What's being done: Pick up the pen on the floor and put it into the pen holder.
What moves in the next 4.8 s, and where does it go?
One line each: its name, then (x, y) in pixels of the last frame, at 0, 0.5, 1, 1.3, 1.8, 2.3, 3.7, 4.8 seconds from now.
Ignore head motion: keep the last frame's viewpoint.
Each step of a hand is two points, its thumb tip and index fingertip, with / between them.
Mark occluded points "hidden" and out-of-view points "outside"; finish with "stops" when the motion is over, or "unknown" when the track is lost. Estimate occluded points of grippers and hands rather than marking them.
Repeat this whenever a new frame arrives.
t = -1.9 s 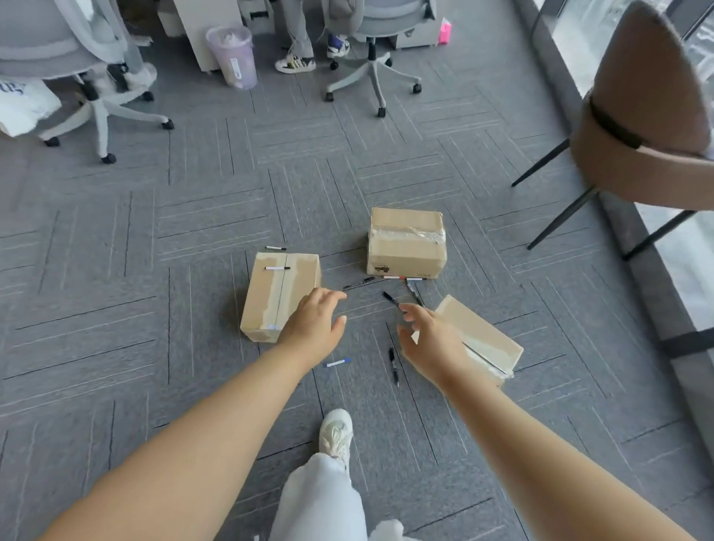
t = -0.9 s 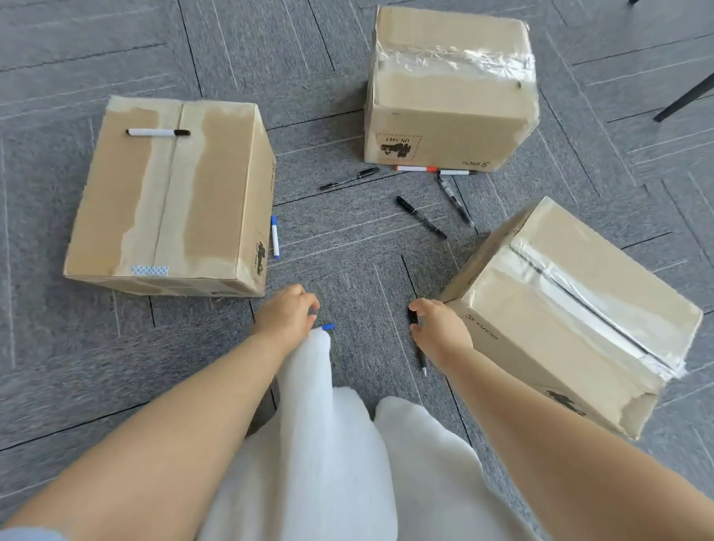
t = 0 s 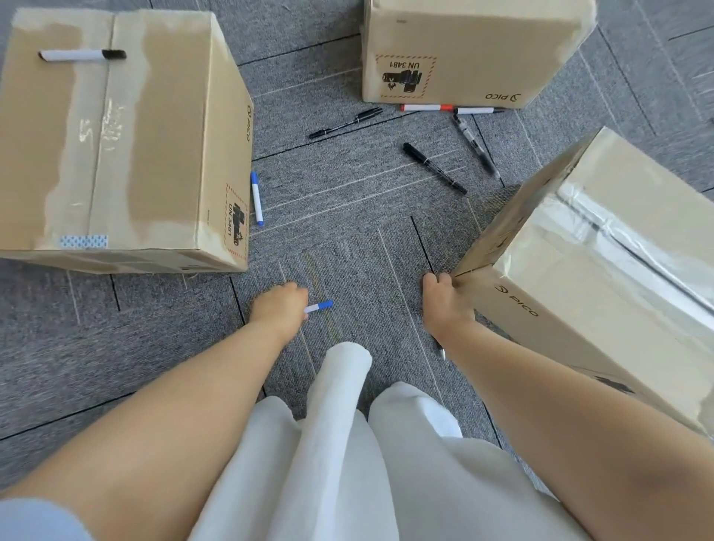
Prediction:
bunch of white markers: (316, 307) (272, 197) (275, 195) (303, 195) (56, 30) (94, 45) (228, 24) (401, 116)
bunch of black pens: (438, 342) (378, 204) (385, 209) (389, 199) (266, 42) (263, 36) (335, 132) (465, 139)
left hand: (306, 310)/(300, 301) (266, 221)/(258, 206) (265, 212)/(260, 200) (302, 201)/(294, 206) outside/(19, 21) (38, 31)/(65, 34) (215, 44)/(208, 11) (380, 97)/(396, 101)
right hand: (438, 311)/(432, 287) (388, 221)/(387, 217) (399, 225)/(394, 211) (404, 216)/(397, 206) (299, 66)/(300, 74) (276, 34)/(285, 43) (349, 132)/(349, 126) (480, 155)/(479, 143)

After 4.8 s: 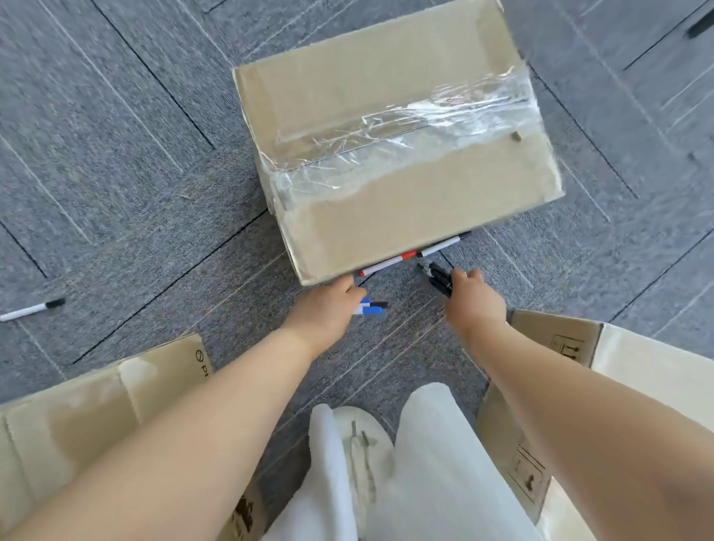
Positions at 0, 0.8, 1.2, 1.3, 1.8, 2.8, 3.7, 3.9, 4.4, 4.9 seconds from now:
bunch of white markers: (368, 307) (400, 298) (361, 307) (356, 309) (254, 305) (71, 318) outside outside hidden hidden
bunch of black pens: (440, 279) (476, 265) (436, 261) (428, 261) (317, 307) (168, 262) (120, 220) outside hidden hidden
left hand: (339, 303)/(356, 285) (380, 283)/(403, 256) (341, 296)/(366, 277) (334, 302)/(347, 290) (233, 305)/(235, 303) (31, 312)/(51, 298) outside outside unknown
right hand: (463, 304)/(457, 279) (468, 273)/(468, 277) (463, 270)/(442, 236) (457, 268)/(443, 247) (324, 314)/(323, 296) (176, 270)/(179, 257) (106, 248)/(131, 235) outside unknown

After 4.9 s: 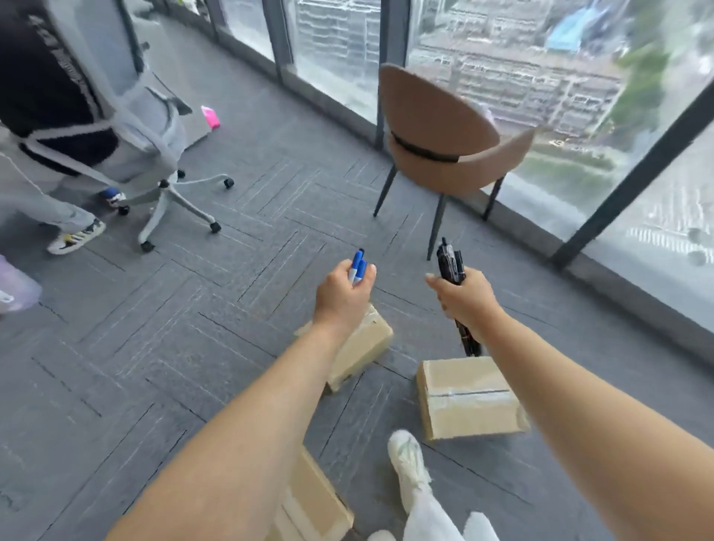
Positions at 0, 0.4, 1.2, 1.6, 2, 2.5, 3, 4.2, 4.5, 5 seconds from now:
bunch of white markers: (356, 269) (713, 322) hidden hidden hidden hidden hidden hidden hidden hidden
bunch of black pens: (452, 273) outside hidden hidden hidden hidden hidden hidden hidden hidden
left hand: (372, 263)/(364, 286) outside unknown
right hand: (426, 278)/(443, 288) outside unknown

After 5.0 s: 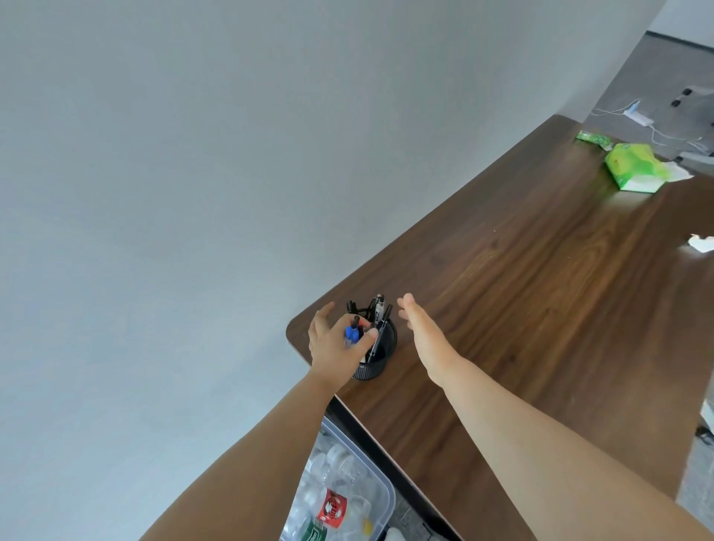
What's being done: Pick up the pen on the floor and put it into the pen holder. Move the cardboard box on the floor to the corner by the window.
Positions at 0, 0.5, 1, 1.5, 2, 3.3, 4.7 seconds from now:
left hand: (374, 328)/(368, 326) (336, 333)/(329, 330) (352, 350)/(356, 357) outside unknown
right hand: (405, 295)/(398, 296) (402, 319)/(385, 353) (408, 343)/(395, 359) outside unknown

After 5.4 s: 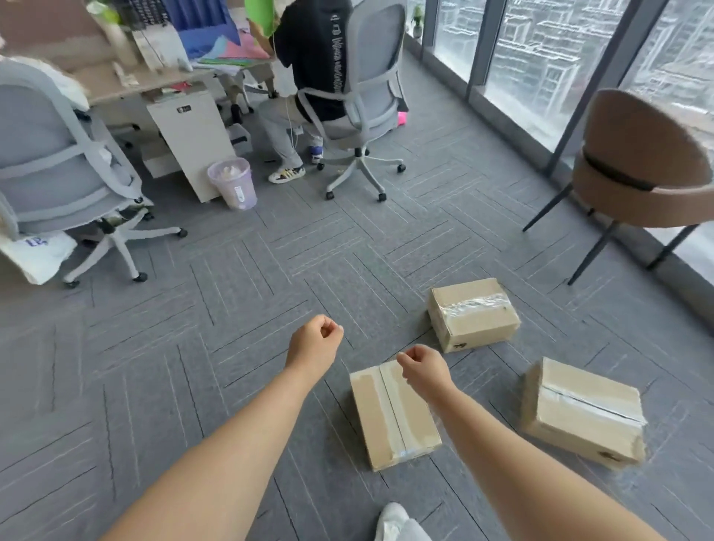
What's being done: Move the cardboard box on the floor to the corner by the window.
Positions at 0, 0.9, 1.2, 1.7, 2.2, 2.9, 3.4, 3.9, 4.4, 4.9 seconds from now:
cardboard box with blue patterned sticker: (394, 415) (394, 415) (394, 415) (394, 415) (394, 409) (457, 391) (678, 462) outside hidden hidden
left hand: (338, 324)/(337, 336) (418, 305)/(414, 309) (404, 327)/(401, 332) (385, 374)/(389, 372) (375, 387)/(382, 378) (424, 365)/(447, 344) (612, 407)/(667, 375) outside outside unknown
right hand: (400, 355)/(401, 366) (437, 355)/(430, 356) (419, 384)/(411, 385) (397, 419)/(405, 421) (387, 439)/(409, 441) (450, 436)/(494, 444) (659, 536)/outside outside unknown

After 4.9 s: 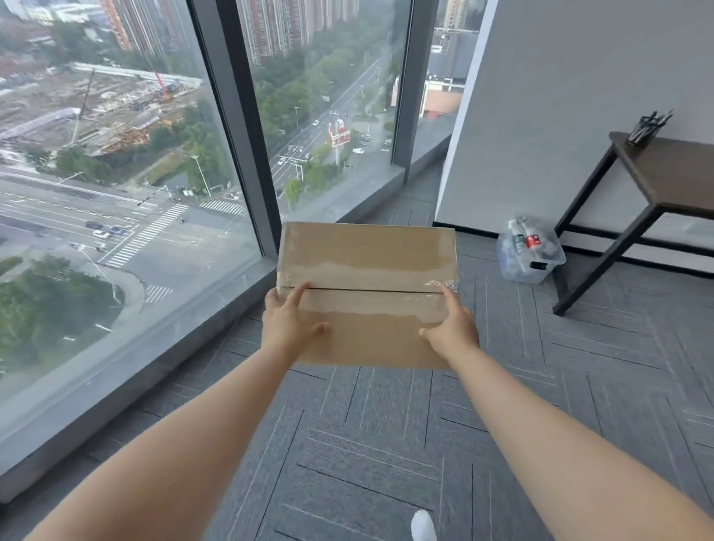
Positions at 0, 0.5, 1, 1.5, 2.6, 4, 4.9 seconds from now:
cardboard box with blue patterned sticker: (367, 293) (353, 214) (374, 159) (397, 138) (407, 99) (409, 188) (408, 191)
left hand: (325, 322)/(308, 280) (322, 237)/(305, 206) (351, 173)/(333, 150) (376, 147)/(365, 129) (393, 105)/(385, 95) (391, 185)/(391, 184) (390, 197)/(385, 195)
right hand: (421, 329)/(443, 282) (396, 244)/(412, 209) (408, 183)/(422, 158) (424, 159)/(440, 140) (427, 114)/(437, 103) (419, 192)/(429, 191) (412, 199)/(404, 194)

